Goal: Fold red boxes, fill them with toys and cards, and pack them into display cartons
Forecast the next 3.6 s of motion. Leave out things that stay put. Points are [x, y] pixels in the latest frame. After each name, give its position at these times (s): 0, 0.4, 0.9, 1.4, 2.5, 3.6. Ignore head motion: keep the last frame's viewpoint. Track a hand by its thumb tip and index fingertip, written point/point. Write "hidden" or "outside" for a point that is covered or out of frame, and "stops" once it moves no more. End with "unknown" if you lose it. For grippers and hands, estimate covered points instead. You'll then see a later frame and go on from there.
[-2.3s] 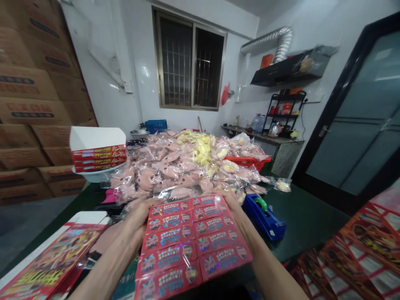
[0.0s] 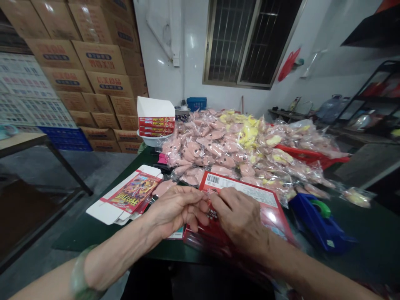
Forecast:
left hand: [208, 197]/[209, 203] [213, 195]/[210, 200] [214, 198]/[213, 202] [199, 192]/[202, 203] [205, 200]/[207, 209] [213, 202]/[213, 209]
right hand: [213, 202]/[211, 207] [215, 201]/[212, 208] [212, 197]/[213, 200] [220, 202]/[214, 199] [221, 215]/[211, 206] [216, 199]/[209, 202]

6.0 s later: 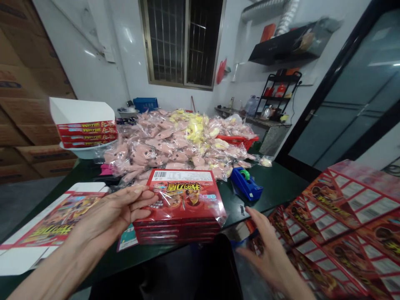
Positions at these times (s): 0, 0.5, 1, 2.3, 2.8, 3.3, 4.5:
plastic-wrapped bundle of red boxes: [181, 206] [180, 203] [183, 204] [179, 202] [178, 200] [175, 199] [177, 196]
clear plastic peel strip: hidden [213, 235] [213, 232] [204, 230] hidden hidden hidden
left hand: [142, 193]/[147, 187] [140, 193]/[144, 186] [147, 194]/[134, 179] [146, 179]/[145, 188] [149, 179]/[147, 185] [150, 180]/[146, 182] [151, 180]/[144, 186]
right hand: [244, 240]/[248, 211] [218, 184]/[216, 195] [215, 184]/[217, 197] [210, 184]/[216, 198] [287, 209]/[295, 223] unknown

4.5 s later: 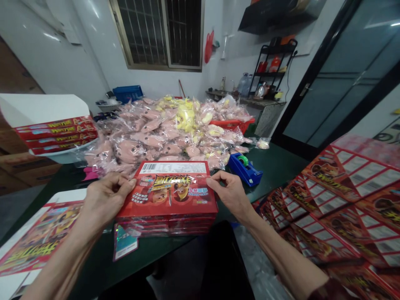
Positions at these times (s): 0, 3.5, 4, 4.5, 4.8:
plastic-wrapped bundle of red boxes: [170, 197] outside hidden hidden hidden
red printed toy box: [38, 236] [38, 236] [38, 236] [21, 252] [15, 252]
left hand: [137, 182]/[131, 189] [373, 124]/[366, 121] [357, 177]/[349, 153] [73, 232]/[56, 220] [67, 244]/[48, 232]
right hand: [208, 180]/[211, 187] outside unknown

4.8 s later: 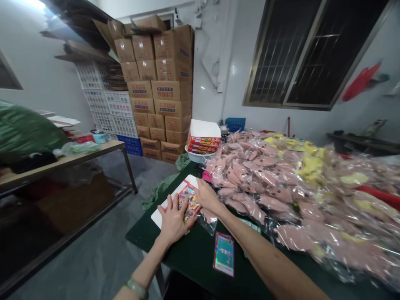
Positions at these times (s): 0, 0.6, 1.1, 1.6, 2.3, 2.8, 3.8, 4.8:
red printed toy box: [184, 203] [182, 208] [266, 264] [306, 268] [319, 273] [312, 267] [341, 291] outside
left hand: [194, 215]/[188, 199] [183, 215]/[171, 196] [250, 254]/[247, 243] [269, 252]/[248, 210] [278, 244]/[268, 215] [276, 239]/[268, 211] [271, 246]/[266, 230] [296, 271]/[301, 269]
right hand: [196, 192]/[195, 185] [181, 191]/[187, 194] [294, 243]/[312, 235] [306, 263]/[309, 243] [311, 264]/[315, 244] outside outside/[348, 285] outside/[342, 288]

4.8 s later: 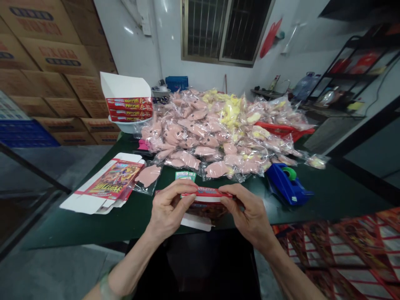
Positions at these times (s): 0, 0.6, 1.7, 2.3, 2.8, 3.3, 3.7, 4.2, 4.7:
red printed toy box: [205, 207] [206, 206] [192, 196] [193, 194] [193, 195] [198, 199] [198, 200] [197, 201] [192, 195]
left hand: [193, 196]/[196, 193] [194, 199]/[198, 198] [190, 198]/[176, 183] [191, 195]/[178, 182] [190, 194]/[179, 181] [189, 197]/[184, 178] [189, 199]/[181, 178] [189, 198]/[201, 187] [180, 195]/[176, 183]
right hand: [224, 197]/[219, 192] [224, 200]/[218, 199] [304, 179]/[306, 185] [306, 178]/[305, 179] [307, 192]/[306, 192] [227, 214]/[244, 189] [206, 200]/[226, 183] [201, 194]/[223, 182] [209, 209]/[229, 193]

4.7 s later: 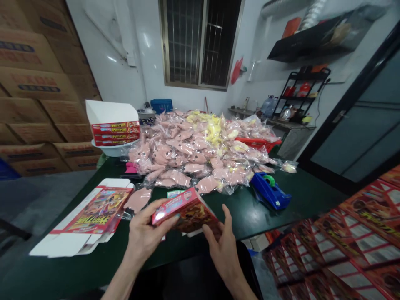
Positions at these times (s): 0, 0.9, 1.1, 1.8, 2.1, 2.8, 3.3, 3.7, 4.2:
red printed toy box: [188, 213] [178, 216] [176, 217] [189, 235] [191, 238] outside [43, 277] [65, 266] [89, 264]
bagged pink toy: hidden hidden [190, 157] [193, 199] [198, 226] hidden hidden hidden hidden
teal card with red border: [153, 228] [153, 228] [153, 228] [153, 228] [153, 228] [156, 237] [168, 203] [181, 203] [180, 206]
right hand: [205, 226]/[222, 206] [181, 147]/[184, 143] [185, 157]/[188, 153] [197, 207]/[199, 193] [204, 244]/[195, 233] [154, 256]/[158, 246] [175, 210]/[167, 213] [181, 218]/[181, 213] [174, 216]/[181, 220]

